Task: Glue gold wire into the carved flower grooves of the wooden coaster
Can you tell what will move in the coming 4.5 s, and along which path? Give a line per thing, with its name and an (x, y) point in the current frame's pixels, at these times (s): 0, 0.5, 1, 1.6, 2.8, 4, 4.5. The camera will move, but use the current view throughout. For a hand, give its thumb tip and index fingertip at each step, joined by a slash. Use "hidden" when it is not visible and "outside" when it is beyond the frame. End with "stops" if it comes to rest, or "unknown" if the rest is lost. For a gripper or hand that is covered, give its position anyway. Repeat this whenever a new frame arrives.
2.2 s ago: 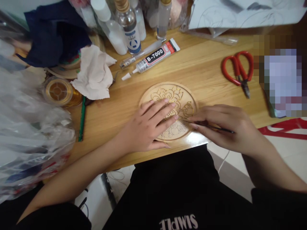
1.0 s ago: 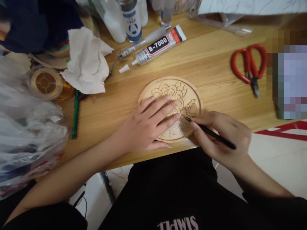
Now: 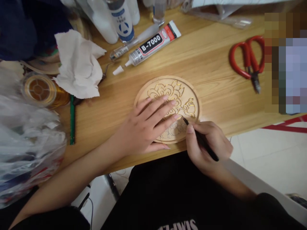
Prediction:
round wooden coaster with gold wire flower: (168, 109) (167, 110) (167, 111) (167, 110) (167, 111) (167, 111) (173, 116)
black tweezers: (201, 139) (210, 132) (213, 130) (207, 133) (193, 141) (220, 137) (258, 134)
left hand: (170, 147)/(177, 117) (171, 148)/(178, 116) (171, 149)/(178, 116) (170, 147)/(177, 117) (170, 146)/(178, 117) (173, 143)/(179, 111) (203, 170)/(206, 136)
right hand: (187, 130)/(188, 128) (192, 129)/(192, 125) (193, 129)/(189, 127) (189, 126)/(190, 127) (185, 127)/(186, 133) (203, 131)/(204, 127) (232, 122)/(240, 117)

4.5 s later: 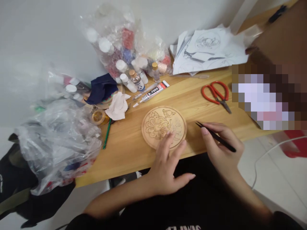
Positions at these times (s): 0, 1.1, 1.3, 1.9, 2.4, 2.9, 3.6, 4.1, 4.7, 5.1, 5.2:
black tweezers: (216, 137) (181, 123) (176, 129) (173, 129) (172, 130) (170, 133) (186, 138) (185, 142) (171, 140) (166, 140) (165, 140)
left hand: (190, 170)/(183, 139) (164, 142)/(158, 124) (165, 142)/(159, 122) (167, 145)/(160, 123) (167, 146)/(161, 123) (167, 145)/(161, 123) (169, 147)/(160, 124) (161, 142)/(156, 123) (160, 148)/(154, 129) (162, 150)/(155, 130) (162, 150)/(155, 130)
right hand: (201, 131)/(202, 127) (171, 123)/(168, 119) (168, 128)/(165, 124) (166, 128)/(161, 124) (165, 129)/(161, 126) (164, 130)/(159, 127) (179, 132)/(176, 127) (176, 137)/(174, 133) (165, 137)/(161, 131) (161, 137)/(156, 132) (160, 138)/(156, 132)

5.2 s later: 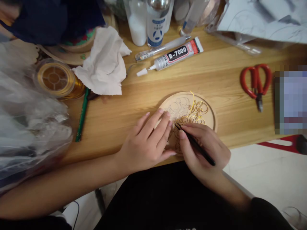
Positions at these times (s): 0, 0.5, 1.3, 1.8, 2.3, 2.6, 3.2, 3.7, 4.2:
black tweezers: (196, 144) (193, 144) (197, 143) (200, 140) (199, 140) (199, 139) (205, 136) (231, 127) (221, 140)
left hand: (178, 151)/(170, 122) (179, 152)/(170, 122) (179, 153)/(170, 122) (180, 155)/(171, 122) (178, 154)/(171, 123) (178, 154)/(170, 123) (179, 155)/(170, 123) (177, 152)/(172, 123) (173, 142)/(175, 116)
right hand: (181, 136)/(180, 129) (179, 136)/(178, 130) (183, 135)/(179, 131) (184, 132)/(182, 127) (185, 133)/(181, 129) (185, 133)/(182, 129) (188, 131)/(185, 126) (210, 119)/(213, 114) (202, 134)/(206, 128)

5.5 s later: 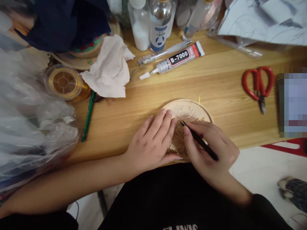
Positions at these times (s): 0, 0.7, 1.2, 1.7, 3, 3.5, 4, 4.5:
black tweezers: (200, 141) (202, 140) (206, 135) (206, 138) (204, 138) (211, 140) (208, 138) (208, 136)
left hand: (183, 157)/(175, 120) (184, 157)/(175, 120) (183, 156)/(176, 120) (183, 154)/(176, 120) (181, 153)/(176, 119) stops
right hand: (185, 133)/(184, 128) (188, 136)/(183, 128) (189, 131)/(186, 125) (189, 133)/(188, 126) (188, 133)/(187, 127) (193, 134)/(195, 129) (191, 133)/(188, 128) (190, 131)/(188, 126)

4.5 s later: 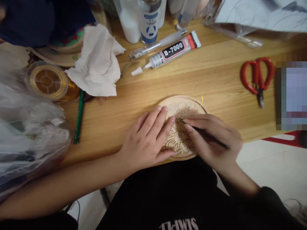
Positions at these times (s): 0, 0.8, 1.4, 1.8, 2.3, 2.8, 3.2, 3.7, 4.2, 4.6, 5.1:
round wooden coaster with gold wire flower: (180, 128) (181, 128) (180, 129) (182, 129) (181, 128) (181, 128) (181, 127) (181, 128) (190, 134) (186, 133) (184, 133)
black tweezers: (204, 134) (206, 139) (218, 143) (209, 140) (206, 135) (209, 131) (216, 131) (208, 131) (246, 128) (245, 132) (243, 134)
left hand: (176, 149)/(174, 118) (175, 148)/(174, 118) (173, 148)/(175, 119) (175, 148)/(175, 119) (176, 150)/(175, 119) (176, 149)/(175, 119) (176, 149)/(176, 118) (176, 148)/(175, 119) (175, 145)/(169, 98) (167, 134)/(166, 118) (180, 138)/(173, 121)
right hand: (187, 129)/(184, 124) (188, 131)/(188, 126) (198, 134)/(200, 131) (191, 132)/(191, 128) (188, 130)/(189, 125) (191, 126)/(190, 121) (195, 126)/(195, 122) (189, 128)/(186, 122) (222, 118)/(227, 114) (227, 124)/(227, 121) (228, 126)/(225, 123)

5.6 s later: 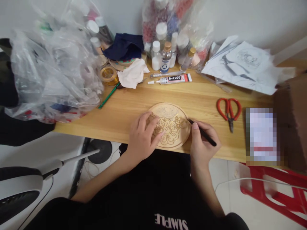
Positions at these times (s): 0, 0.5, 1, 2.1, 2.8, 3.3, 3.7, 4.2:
round wooden coaster with gold wire flower: (168, 127) (168, 126) (166, 124) (165, 122) (165, 121) (166, 123) stops
black tweezers: (202, 132) (201, 131) (178, 129) (167, 128) (169, 130) (180, 126) (174, 128) (173, 127)
left hand: (160, 132)/(159, 119) (163, 134)/(160, 121) (166, 136)/(160, 119) (162, 133)/(160, 119) (165, 134)/(160, 119) stops
right hand: (193, 124)/(194, 124) (193, 123)/(193, 122) (170, 126)/(169, 121) (162, 126)/(160, 120) (166, 129)/(161, 121) (171, 123)/(169, 117) (166, 124)/(165, 120) (165, 124)/(164, 119)

